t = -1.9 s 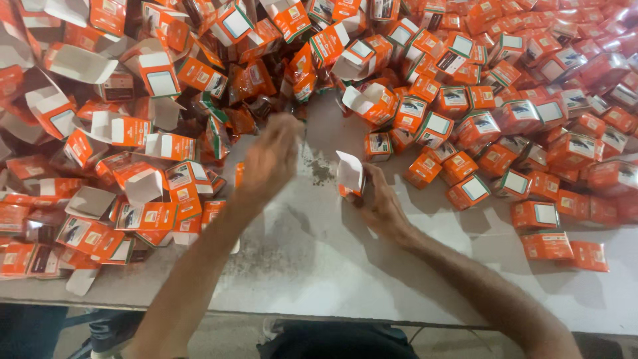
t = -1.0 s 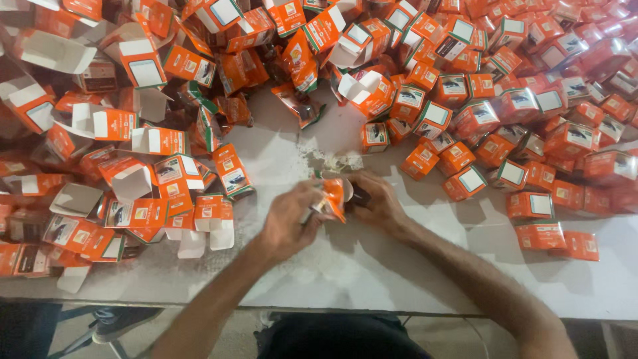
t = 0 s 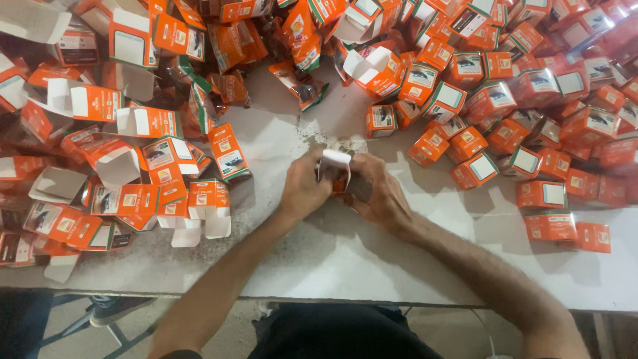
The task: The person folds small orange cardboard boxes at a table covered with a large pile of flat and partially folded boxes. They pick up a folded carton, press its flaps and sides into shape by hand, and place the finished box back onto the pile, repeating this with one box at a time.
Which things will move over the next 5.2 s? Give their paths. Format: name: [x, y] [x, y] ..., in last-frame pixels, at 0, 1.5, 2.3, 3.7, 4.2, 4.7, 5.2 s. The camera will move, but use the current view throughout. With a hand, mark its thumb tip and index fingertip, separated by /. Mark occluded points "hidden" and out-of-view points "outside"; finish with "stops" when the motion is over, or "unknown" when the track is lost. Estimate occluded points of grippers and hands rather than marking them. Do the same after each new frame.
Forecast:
small orange carton: [228, 153] [228, 153] [246, 150] [333, 168] [331, 168] [324, 173] [329, 173]
orange plastic packet: [299, 85] [299, 85] [299, 85] [333, 183] [326, 172] hidden hidden
left hand: [332, 169]/[337, 158] [327, 192]/[328, 178] [255, 171]/[262, 150] [322, 194]/[331, 172] [331, 175]/[321, 145] [324, 169]/[327, 155] [318, 163]/[329, 160]
right hand: [344, 198]/[360, 156] [340, 197]/[347, 171] [336, 188]/[346, 152] [337, 198]/[333, 161] [345, 197]/[338, 157] [342, 197]/[336, 161] [338, 194]/[333, 168]

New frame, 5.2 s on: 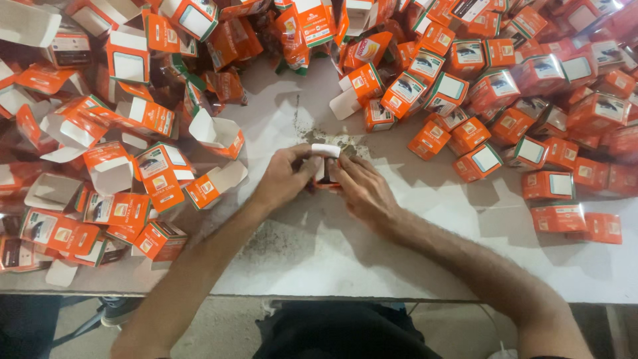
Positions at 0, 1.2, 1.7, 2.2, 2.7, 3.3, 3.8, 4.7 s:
small orange carton: [360, 86] [360, 86] [360, 83] [344, 157] [343, 167] [338, 169] [330, 165] [338, 176]
orange plastic packet: [225, 86] [225, 86] [225, 86] [262, 107] [302, 130] [339, 173] hidden hidden
left hand: [318, 158]/[329, 155] [325, 197]/[324, 184] [354, 106]/[348, 60] [253, 107]/[251, 77] [301, 149]/[301, 126] [337, 173]/[332, 158] [327, 158]/[324, 154] [328, 191]/[333, 172]
right hand: [339, 189]/[333, 163] [335, 192]/[342, 154] [353, 166]/[383, 130] [340, 181]/[356, 145] [340, 188]/[347, 155] [339, 195]/[342, 158] [337, 190]/[340, 156] [339, 191]/[345, 161]

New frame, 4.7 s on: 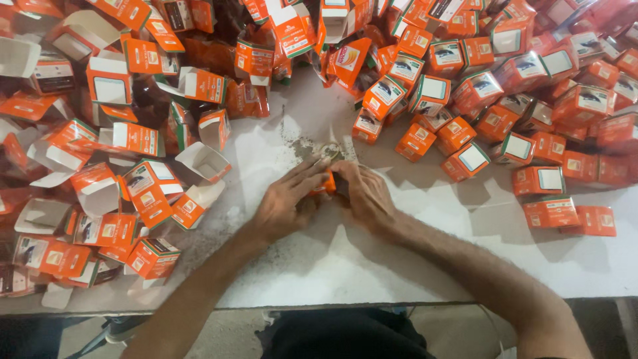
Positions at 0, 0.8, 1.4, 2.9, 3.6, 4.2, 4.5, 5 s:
small orange carton: [203, 163] [203, 163] [192, 162] [319, 173] [316, 175] stops
orange plastic packet: hidden hidden hidden [317, 171] [318, 178] [313, 177] [310, 178] [314, 185]
left hand: [319, 198]/[323, 178] [326, 200]/[320, 194] [224, 183]/[222, 175] [322, 187]/[314, 170] [318, 166]/[317, 160] [313, 184]/[306, 166] [312, 179]/[306, 167] [312, 174]/[314, 170]
right hand: [331, 196]/[335, 166] [334, 195]/[336, 159] [348, 158]/[387, 117] [338, 198]/[329, 165] [331, 199]/[322, 160] [330, 200]/[328, 159] [333, 194]/[324, 165] [330, 199]/[322, 174]

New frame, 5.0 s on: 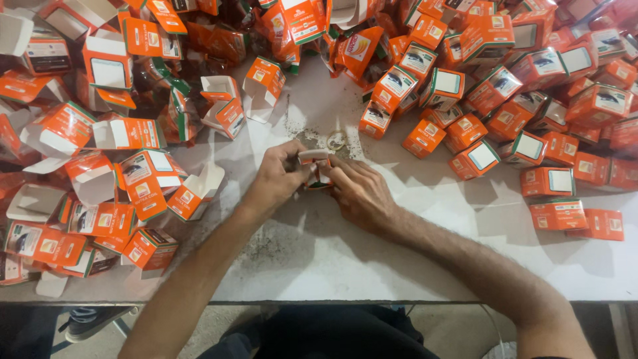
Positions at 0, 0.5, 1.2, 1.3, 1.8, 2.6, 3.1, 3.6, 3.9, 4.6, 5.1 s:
small orange carton: [317, 170] [321, 174] [335, 152] [350, 122] [427, 79] [439, 68] stops
small orange carton: [225, 117] [225, 117] [225, 117] [225, 117] [225, 117] [239, 110] [312, 153] [330, 172] [336, 180] [335, 157] [325, 160]
orange plastic packet: hidden hidden hidden hidden hidden hidden hidden [260, 120] [327, 178] [320, 157] [324, 161]
small orange carton: [424, 138] [424, 138] [424, 138] [424, 138] [491, 122] hidden hidden hidden hidden hidden hidden
left hand: [315, 166]/[317, 162] [315, 189]/[321, 171] [302, 194]/[314, 170] [298, 184]/[298, 160] [293, 181]/[286, 156] [263, 130]/[248, 102] [205, 107]/[175, 76] [256, 136]/[256, 116] [321, 190]/[316, 186] [332, 168]/[326, 140] [323, 165]/[318, 147]
right hand: [332, 193]/[325, 167] [332, 192]/[337, 168] [335, 159]/[335, 125] [341, 134]/[351, 98] [411, 92]/[433, 53] [313, 182]/[317, 136] [305, 170]/[317, 130] [329, 191]/[326, 159] [327, 195]/[323, 164] [339, 183]/[335, 159] [328, 185]/[335, 150]

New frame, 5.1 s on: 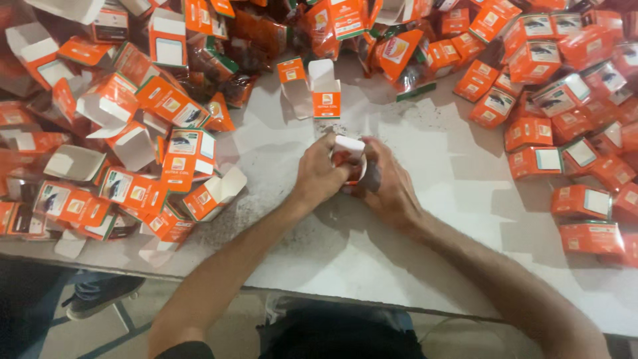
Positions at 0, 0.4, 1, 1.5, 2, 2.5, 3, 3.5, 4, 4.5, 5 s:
small orange carton: [350, 163] [343, 165] [350, 169] [352, 167] [393, 122] [466, 94] stops
small orange carton: [325, 94] [325, 94] [325, 94] [325, 94] [325, 94] [376, 142] [363, 154] [367, 161] [359, 155] [352, 156] [356, 161]
small orange carton: [294, 83] [294, 83] [294, 83] [294, 83] [294, 83] [294, 83] [339, 104] [425, 120] stops
orange plastic packet: hidden hidden hidden hidden hidden hidden [287, 121] [357, 173] [347, 161] [345, 163] hidden
orange plastic packet: hidden hidden hidden hidden hidden hidden [296, 92] [356, 105] stops
left hand: [347, 168]/[344, 151] [332, 173]/[350, 152] [342, 185]/[354, 160] [343, 186]/[343, 177] [334, 165]/[339, 135] [314, 144]/[323, 112] [284, 131]/[276, 111] [351, 180]/[350, 169] [344, 157]/[337, 140] [334, 163]/[348, 150] [342, 170]/[353, 151]
right hand: [350, 188]/[361, 154] [358, 183]/[354, 153] [358, 191]/[363, 160] [354, 188]/[365, 159] [378, 149]/[404, 113] [362, 166]/[382, 124] [353, 176]/[362, 139] [354, 181]/[359, 151] [353, 185]/[357, 150] [352, 185]/[356, 161] [353, 184]/[366, 160]

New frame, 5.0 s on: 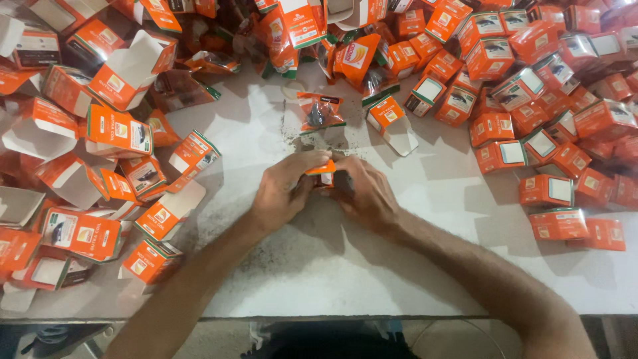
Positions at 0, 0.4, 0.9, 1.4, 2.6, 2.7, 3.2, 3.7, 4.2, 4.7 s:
small orange carton: [323, 173] [323, 172] [335, 157] hidden hidden hidden hidden hidden hidden hidden
small orange carton: [390, 122] [390, 122] [390, 122] [385, 109] [341, 174] [339, 174] [331, 165] [323, 166] [316, 169] [322, 172]
orange plastic packet: [320, 112] [320, 112] [320, 112] [321, 110] [330, 167] [330, 169] [322, 166] [320, 170] [314, 176] hidden
left hand: [313, 179]/[322, 159] [316, 186]/[317, 172] [313, 191]/[312, 170] [311, 150]/[328, 108] [329, 195]/[328, 165] [333, 195]/[327, 174] [328, 179]/[326, 165] [321, 166]/[314, 155] [305, 160]/[315, 158] [315, 186]/[320, 158]
right hand: [326, 191]/[337, 166] [331, 191]/[343, 158] [349, 169]/[351, 138] [391, 135]/[370, 115] [336, 188]/[337, 162] [339, 188]/[335, 161] [331, 189]/[333, 157] [327, 192]/[338, 151] [332, 194]/[322, 165] [331, 191]/[336, 161]

